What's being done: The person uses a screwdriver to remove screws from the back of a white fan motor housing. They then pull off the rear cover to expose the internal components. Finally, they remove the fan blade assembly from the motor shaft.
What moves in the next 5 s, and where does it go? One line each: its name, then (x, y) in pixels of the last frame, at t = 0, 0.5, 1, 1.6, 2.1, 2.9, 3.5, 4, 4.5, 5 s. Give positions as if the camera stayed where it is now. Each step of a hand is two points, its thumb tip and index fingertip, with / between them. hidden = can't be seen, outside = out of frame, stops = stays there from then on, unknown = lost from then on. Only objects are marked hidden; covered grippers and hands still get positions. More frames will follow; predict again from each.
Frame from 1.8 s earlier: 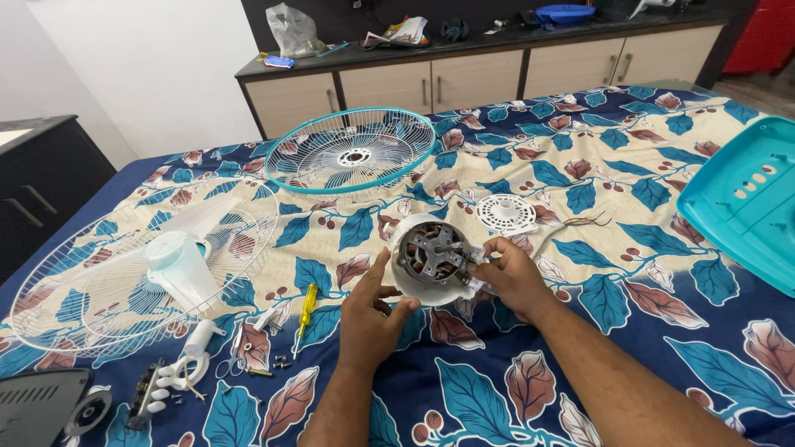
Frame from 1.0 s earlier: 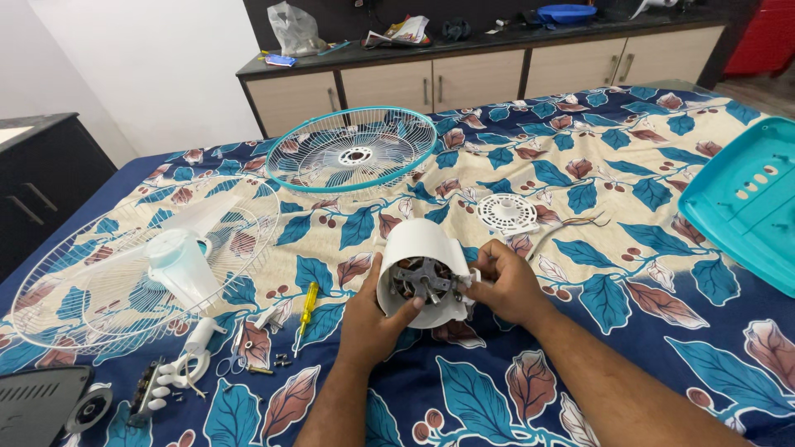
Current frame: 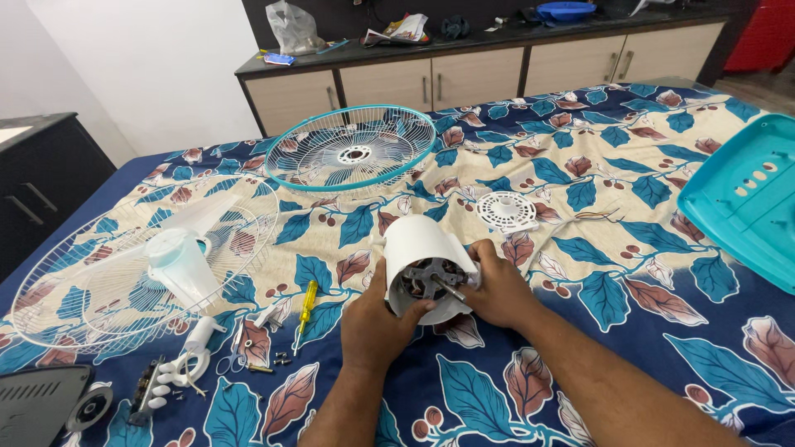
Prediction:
white fan motor housing: (427, 267) (429, 266) (420, 260) (423, 259) (429, 259) (446, 236) (446, 236) (443, 249) stops
yellow screwdriver: (306, 312) (306, 312) (306, 312) (306, 312) (366, 289) (490, 243) (323, 284) (325, 301) stops
left hand: (437, 306)/(384, 256) (421, 302)/(386, 263) (401, 295)/(379, 270) (404, 292)/(380, 283) (361, 316)/(362, 284) (474, 272)/(488, 247) (320, 293)/(322, 276) (415, 278)/(369, 241) (419, 291)/(374, 259) (422, 289)/(380, 253)
right hand: (456, 286)/(472, 255) (480, 309)/(471, 259) (467, 302)/(474, 256) (464, 305)/(469, 255) (484, 304)/(466, 247) (534, 237)/(503, 247) (517, 274)/(526, 268) (516, 281)/(525, 267) (490, 293)/(490, 247) (485, 291)/(487, 259)

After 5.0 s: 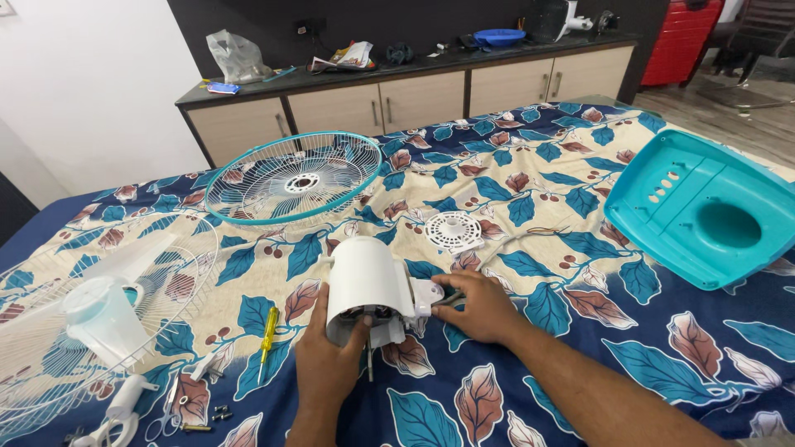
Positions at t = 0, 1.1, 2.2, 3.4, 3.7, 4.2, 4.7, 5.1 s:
left hand: (369, 319)/(325, 284) (369, 320)/(324, 286) (364, 321)/(321, 285) (337, 319)/(297, 283) (330, 317)/(292, 281) (336, 320)/(294, 285) (283, 310)/(272, 286) (300, 304)/(301, 295)
right hand: (435, 313)/(435, 280) (435, 310)/(434, 281) (428, 315)/(431, 282) (427, 309)/(429, 282) (427, 304)/(428, 279) (431, 298)/(431, 284) (444, 281)/(450, 264) (471, 263)/(457, 271)

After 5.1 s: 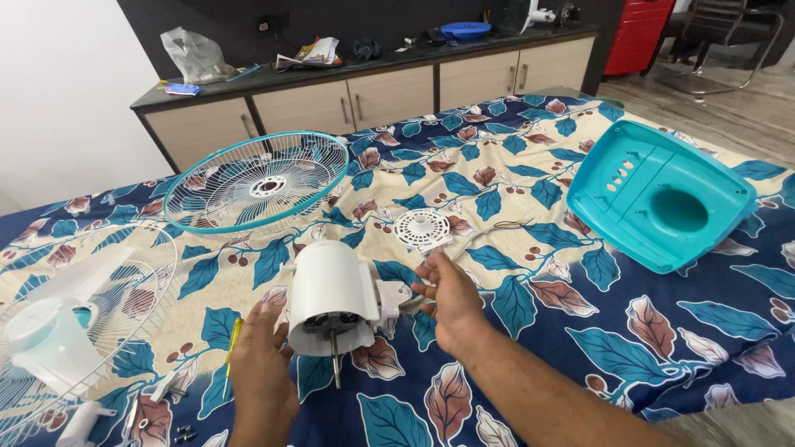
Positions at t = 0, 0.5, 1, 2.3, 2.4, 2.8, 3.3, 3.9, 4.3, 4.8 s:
white fan motor housing: (332, 294) (332, 294) (332, 294) (327, 296) (329, 296) (330, 295) (331, 286) (324, 269) stops
left hand: (264, 309)/(267, 300) (239, 360)/(213, 349) (224, 376)/(215, 379) (311, 344)/(288, 327) (313, 345)/(287, 325) (313, 339)/(258, 310) (340, 333)/(294, 282) (329, 315)/(283, 276) (331, 319)/(284, 278) (309, 336)/(273, 279)
right hand: (440, 257)/(426, 266) (338, 361)/(347, 373) (338, 361)/(341, 383) (376, 387)/(385, 387) (400, 354)/(409, 349) (456, 236)/(488, 192) (406, 308)/(387, 267) (399, 284)/(374, 252) (412, 293)/(383, 262) (417, 260)/(433, 232)

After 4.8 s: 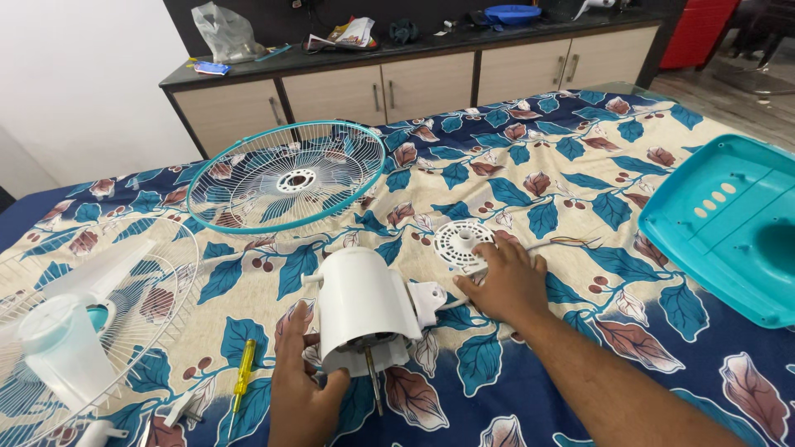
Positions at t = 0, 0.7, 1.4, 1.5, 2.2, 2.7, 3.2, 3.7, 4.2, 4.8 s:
white fan motor housing: (364, 308) (365, 307) (363, 312) (363, 307) (361, 304) (346, 317) (347, 279) (347, 274) (432, 250) (487, 232)
round white perforated cover: (465, 245) (479, 240) (557, 263) (556, 254) (609, 265) stops
left hand: (338, 372)/(300, 302) (338, 370)/(300, 306) (357, 363)/(315, 316) (358, 364)/(316, 317) (354, 354)/(304, 316) (328, 366)/(309, 317) (330, 332)/(320, 286) (330, 333)/(290, 281) (348, 369)/(326, 329) (228, 373)/(226, 363)
right hand: (459, 283)/(478, 251) (462, 272)/(493, 253) (535, 281)/(555, 255) (546, 282)/(553, 253) (461, 345)/(458, 295) (414, 350)/(428, 292) (416, 297)/(438, 247) (417, 301)/(429, 259) (468, 280)/(470, 266) (411, 348)/(408, 341)

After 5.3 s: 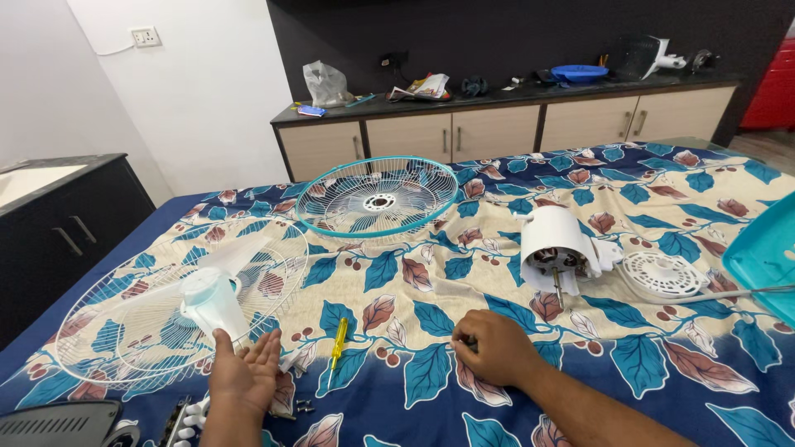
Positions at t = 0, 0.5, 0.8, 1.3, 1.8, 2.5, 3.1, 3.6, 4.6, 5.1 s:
white fan motor housing: (555, 247) (555, 247) (555, 247) (555, 247) (555, 247) (555, 247) (555, 247) (555, 247) (567, 247) (583, 241)
white wire fan guard: (189, 298) (197, 290) (293, 270) (456, 314) (459, 319) (444, 319) (444, 320) (440, 316) (441, 319) (449, 315)
translucent three-blade fan propeller: (205, 289) (214, 276) (298, 251) (455, 298) (457, 305) (452, 314) (426, 282) (249, 277) (261, 281) (261, 281)
left hand: (218, 334)/(247, 351) (244, 341)/(257, 341) (309, 371)/(321, 361) (376, 386)/(391, 402) (374, 388)/(367, 425) (397, 415)/(357, 390) (372, 383)/(338, 366) (259, 338)/(196, 368) (326, 389)/(312, 397) (318, 384)/(321, 388)
right hand: (456, 346)/(461, 343) (452, 346)/(457, 343) (479, 302)/(489, 278) (638, 296)/(594, 288) (592, 319)/(564, 317) (605, 307)/(563, 320) (602, 308)/(565, 326) (599, 309)/(565, 327) (537, 306)/(561, 309) (579, 280)/(580, 288)

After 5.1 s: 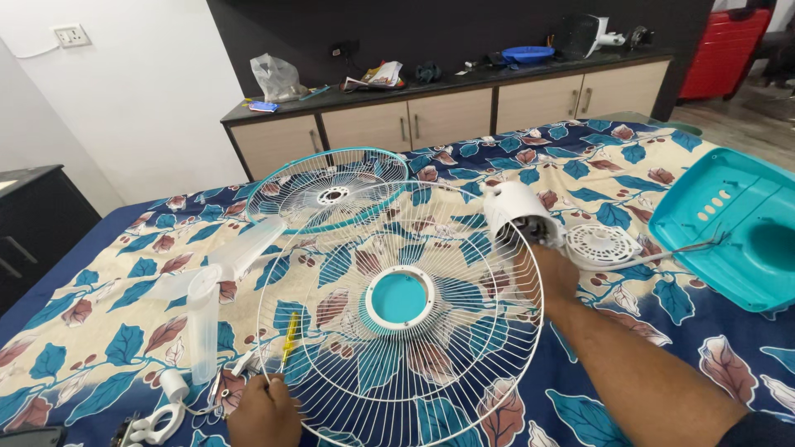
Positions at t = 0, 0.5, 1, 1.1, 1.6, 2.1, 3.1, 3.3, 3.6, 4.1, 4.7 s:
yellow screwdriver: (289, 340) (289, 340) (290, 342) (287, 342) (267, 319) (444, 295) (439, 287) (437, 289) (429, 296) stops
left hand: (275, 380)/(280, 384) (303, 368)/(306, 379) (293, 370)/(279, 368) (287, 368)/(279, 370) (254, 352)/(254, 353) (418, 319)/(417, 325) (423, 344)/(419, 322) stops
right hand: (522, 256)/(524, 263) (537, 241)/(551, 254) (546, 259)/(543, 273) (546, 260)/(543, 277) (552, 249)/(557, 260) (437, 283)/(424, 293) (422, 293)/(432, 302) (413, 301)/(420, 280) (416, 307)/(428, 258) (419, 300)/(439, 250) (416, 303)/(433, 254)

